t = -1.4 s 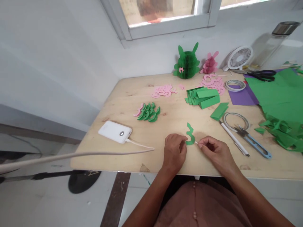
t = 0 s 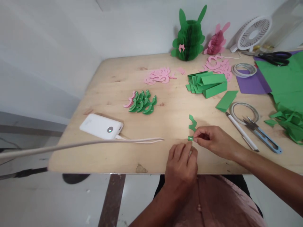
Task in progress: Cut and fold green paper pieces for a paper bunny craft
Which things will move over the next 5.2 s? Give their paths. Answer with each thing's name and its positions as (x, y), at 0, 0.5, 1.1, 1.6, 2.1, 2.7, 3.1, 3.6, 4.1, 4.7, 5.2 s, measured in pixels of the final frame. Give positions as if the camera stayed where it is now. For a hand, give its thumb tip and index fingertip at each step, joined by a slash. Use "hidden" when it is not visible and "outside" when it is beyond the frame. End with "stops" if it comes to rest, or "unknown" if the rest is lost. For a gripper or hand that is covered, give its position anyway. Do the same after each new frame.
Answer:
left hand: (194, 157)/(197, 151) (193, 158)/(196, 152) (189, 157)/(192, 154) (187, 155)/(190, 154) (187, 155)/(190, 154) stops
right hand: (196, 140)/(194, 145) (193, 140)/(193, 145) (195, 140)/(195, 145) (194, 140)/(194, 145) (194, 140)/(193, 145) (193, 139)/(192, 144) (193, 139)/(193, 145) (194, 138)/(198, 146) (192, 139)/(198, 149) (195, 140)/(196, 149) (203, 153)/(193, 146)

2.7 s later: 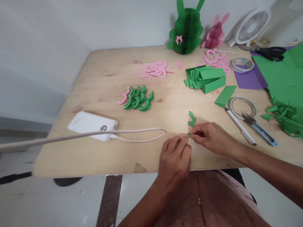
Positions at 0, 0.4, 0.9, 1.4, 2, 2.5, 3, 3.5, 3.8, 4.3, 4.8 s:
left hand: (188, 151)/(190, 151) (187, 150)/(190, 150) (188, 150)/(189, 151) (187, 150)/(190, 151) (188, 150)/(189, 152) (188, 151)/(189, 152) (187, 151)/(189, 152) (187, 152)/(190, 152) (190, 153)/(192, 152) (191, 153)/(191, 150) (193, 156)/(194, 154)
right hand: (193, 136)/(192, 141) (193, 135)/(193, 141) (194, 135)/(199, 142) (192, 135)/(199, 145) (196, 136)/(197, 145) (204, 149)/(194, 142) (197, 151)/(191, 148) (202, 150)/(197, 146) (201, 150)/(196, 146) (201, 150)/(195, 146) (204, 149)/(198, 146)

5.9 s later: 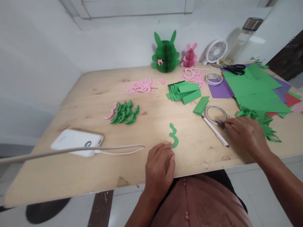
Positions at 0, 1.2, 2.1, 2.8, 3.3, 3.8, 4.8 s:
left hand: (171, 157)/(175, 158) (171, 156)/(175, 158) (171, 157)/(175, 158) (171, 157)/(175, 158) (172, 158)/(177, 158) (218, 142)/(218, 141) (223, 140)/(222, 136)

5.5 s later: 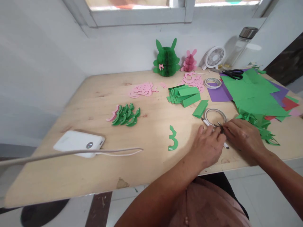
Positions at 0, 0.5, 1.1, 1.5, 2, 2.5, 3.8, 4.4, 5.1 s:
small white tape strip: hidden hidden (189, 158) (196, 149) (194, 151) (193, 152) (189, 145) (184, 140) (179, 138)
left hand: (221, 142)/(220, 139) (221, 142)/(220, 139) (194, 143)/(196, 151) (194, 147)/(194, 157) (193, 155)/(193, 159) (190, 156)/(193, 160) (174, 158)/(177, 156) (170, 154)/(175, 150) (171, 153)/(175, 149)
right hand: (226, 127)/(225, 131) (228, 129)/(226, 130) (205, 147)/(201, 148) (206, 155)/(199, 155) (205, 156)/(197, 155) (199, 154)/(193, 150) (192, 145)/(192, 148) (186, 140)/(187, 142) (181, 138)/(183, 141)

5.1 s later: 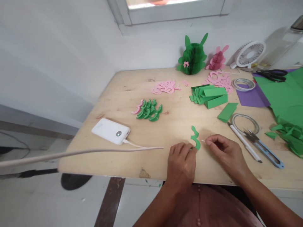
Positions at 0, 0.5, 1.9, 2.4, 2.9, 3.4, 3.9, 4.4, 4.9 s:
small white tape strip: (204, 141) (199, 139) (195, 140) stops
left hand: (194, 155)/(198, 151) (194, 156)/(199, 153) (196, 156)/(197, 156) stops
right hand: (206, 141)/(206, 145) (202, 140)/(202, 144) (198, 139)/(197, 142) (199, 140)/(198, 142) (199, 140)/(197, 142) (199, 139)/(197, 141) (202, 139)/(197, 144) (203, 143)/(198, 143) (202, 144)/(197, 142)

